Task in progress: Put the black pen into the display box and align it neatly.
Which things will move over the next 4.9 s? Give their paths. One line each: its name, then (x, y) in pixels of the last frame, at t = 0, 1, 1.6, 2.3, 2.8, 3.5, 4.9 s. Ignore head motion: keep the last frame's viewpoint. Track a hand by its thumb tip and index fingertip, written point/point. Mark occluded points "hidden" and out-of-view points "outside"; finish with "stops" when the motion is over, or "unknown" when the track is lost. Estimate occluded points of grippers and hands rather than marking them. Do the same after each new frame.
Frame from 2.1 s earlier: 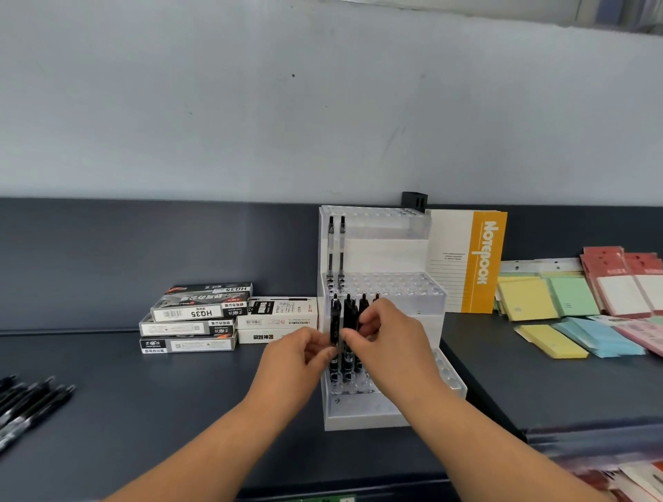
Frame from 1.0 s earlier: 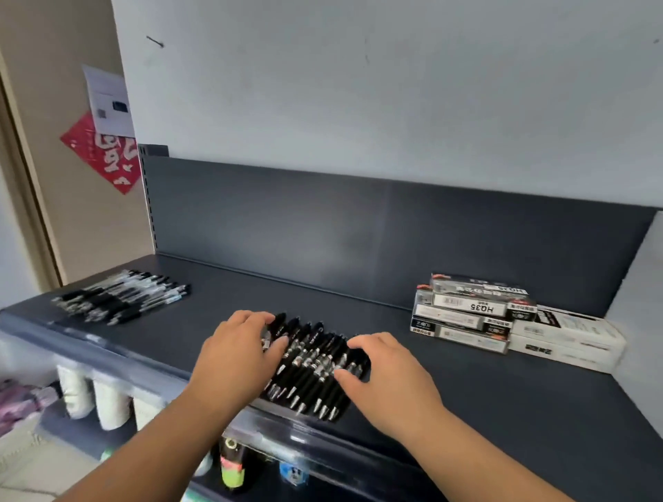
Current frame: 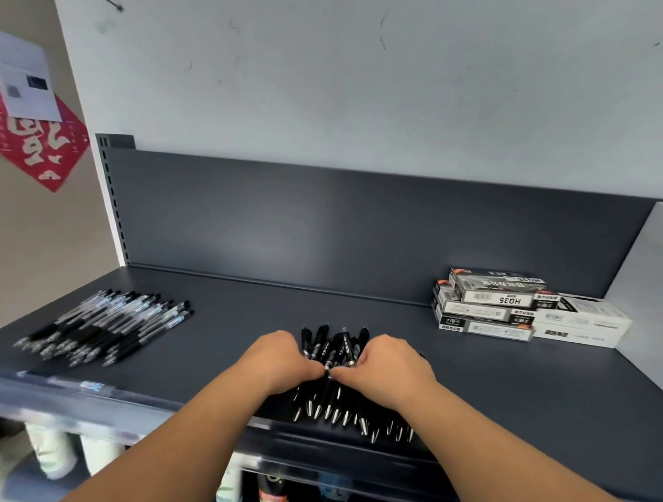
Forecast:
bunch of black pens: (323, 371) (423, 330) outside outside outside outside outside
black click pen: hidden (443, 352) outside outside outside outside hidden
left hand: (317, 366)/(290, 369) (430, 329)/(436, 331) outside outside outside outside outside
right hand: (333, 368)/(371, 378) (430, 337)/(430, 356) outside outside outside outside outside

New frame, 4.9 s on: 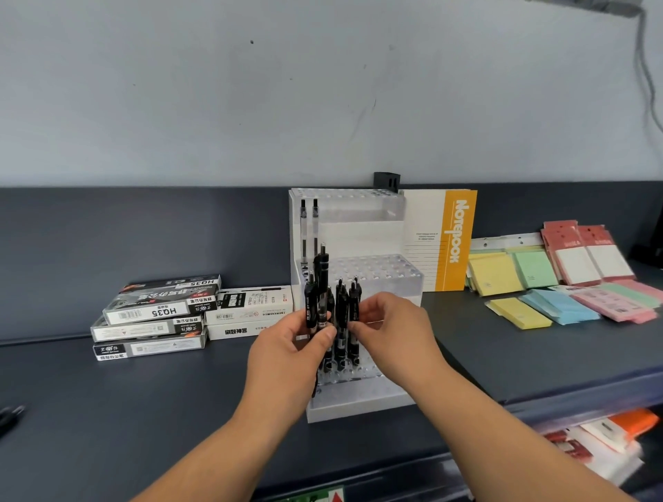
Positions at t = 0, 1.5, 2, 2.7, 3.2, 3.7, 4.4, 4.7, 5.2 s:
bunch of black pens: (319, 308) (385, 292) (383, 313) (398, 324) (390, 327) (388, 328) (382, 332) (382, 332) hidden
black click pen: hidden (408, 298) (403, 307) (393, 320) (394, 323) (389, 324) stops
left hand: (333, 325)/(338, 310) (398, 291)/(397, 273) (377, 316)/(379, 292) (385, 317)/(389, 258) (380, 308)/(377, 269) (377, 295)/(376, 272) (326, 297)/(303, 256) (210, 323)/(177, 284) outside
right hand: (350, 318)/(355, 309) (409, 274)/(401, 266) (397, 286)/(389, 279) (380, 306)/(372, 282) (380, 308)/(379, 283) (376, 308)/(373, 286) (344, 286)/(342, 237) (207, 322)/(217, 260) outside

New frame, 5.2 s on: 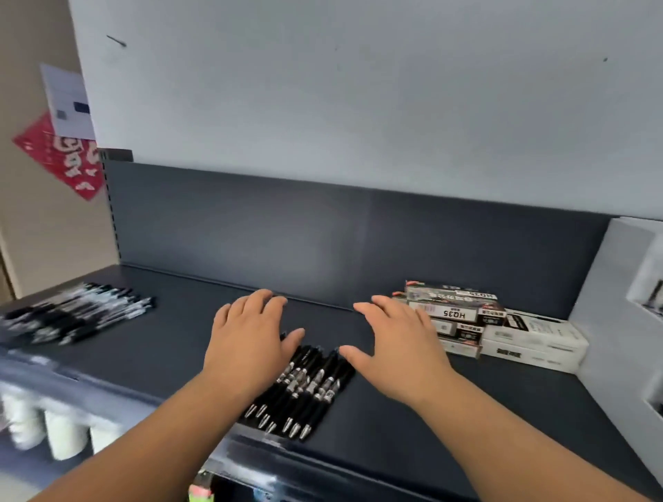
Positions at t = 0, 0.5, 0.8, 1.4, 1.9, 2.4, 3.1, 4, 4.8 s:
bunch of black pens: hidden (233, 357) (243, 367) (253, 344) (342, 342) outside outside outside outside
black click pen: hidden hidden hidden (336, 378) (389, 368) outside outside outside outside
left hand: (304, 323)/(286, 290) (245, 355)/(234, 344) (260, 364)/(243, 355) (265, 342)/(247, 351) (349, 346)/(357, 343) outside outside outside outside
right hand: (338, 341)/(352, 294) (280, 365)/(298, 336) (296, 373)/(324, 341) (320, 362)/(337, 354) (371, 325)/(376, 354) outside outside outside outside

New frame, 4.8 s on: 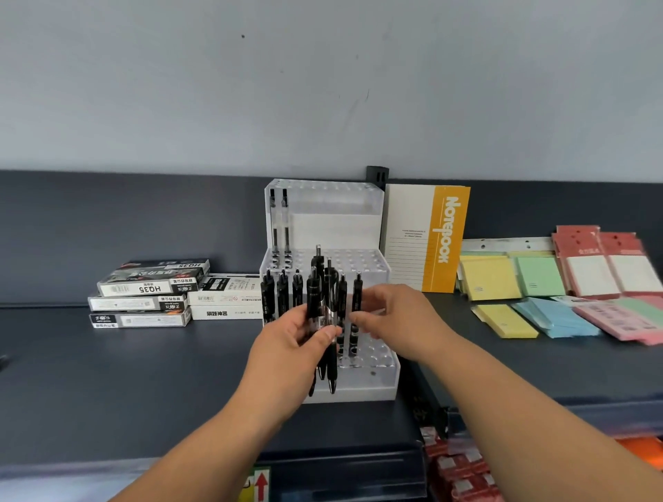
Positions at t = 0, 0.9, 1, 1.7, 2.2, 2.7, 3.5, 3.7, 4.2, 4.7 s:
bunch of black pens: (323, 321) (330, 322) (330, 323) (356, 326) (346, 316) (344, 322) (363, 292) (363, 305) (381, 318) (378, 328)
black click pen: hidden hidden hidden hidden (399, 287) (382, 316) stops
left hand: (336, 326)/(340, 310) (347, 323)/(351, 305) (346, 325)/(350, 306) (372, 327)/(379, 315) (367, 312)/(369, 288) (362, 320)/(368, 298) (380, 295)/(384, 283) (384, 312)/(378, 293) (403, 328)/(392, 323) (398, 336)/(387, 339)
right hand: (347, 315)/(353, 301) (362, 297)/(368, 293) (360, 298)/(368, 295) (362, 284)/(364, 282) (397, 269)/(397, 262) (378, 305)/(369, 298) (377, 306)/(371, 295) (377, 308)/(371, 296) (384, 309)/(372, 295) (387, 305)/(379, 291)

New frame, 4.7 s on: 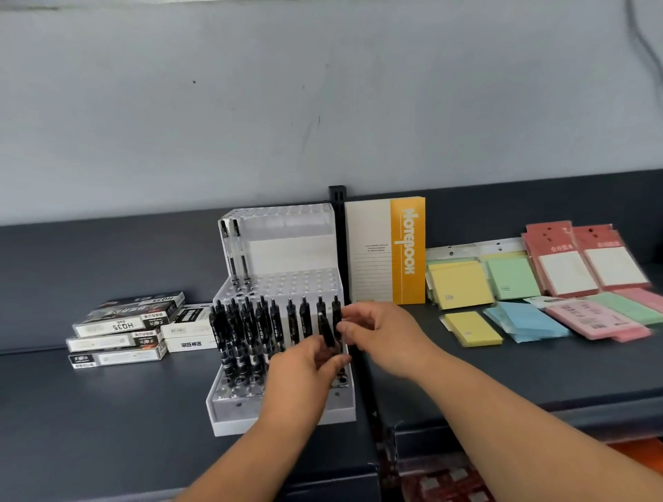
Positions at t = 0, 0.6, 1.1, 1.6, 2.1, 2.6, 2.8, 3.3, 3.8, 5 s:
left hand: (350, 354)/(338, 358) (342, 344)/(336, 341) (303, 353)/(295, 333) (59, 394)/(25, 347) outside outside outside outside outside outside
right hand: (337, 324)/(332, 310) (333, 307)/(325, 305) (319, 284)/(322, 278) (33, 378)/(78, 310) outside outside outside outside outside outside

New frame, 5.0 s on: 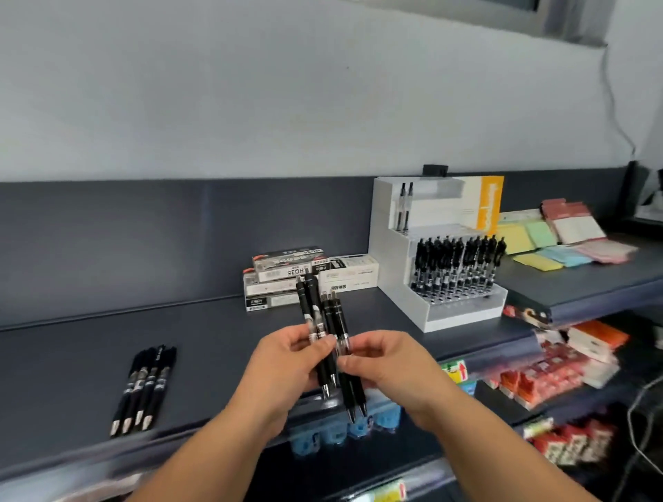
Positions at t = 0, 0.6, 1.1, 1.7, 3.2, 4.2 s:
bunch of black pens: (323, 340) (437, 334) (402, 275) (444, 262) (479, 241) (466, 252)
black click pen: (348, 354) (458, 351) (488, 254) (500, 251) (505, 265) (506, 273)
left hand: (334, 339)/(330, 329) (451, 335)/(454, 338) (419, 274)/(399, 267) (460, 263)/(438, 254) (493, 247)/(468, 235) (481, 259)/(457, 247)
right hand: (336, 362)/(336, 352) (455, 358)/(449, 350) (470, 262)/(474, 257) (495, 252)/(504, 257) (496, 244)/(504, 255) (490, 246)/(481, 237)

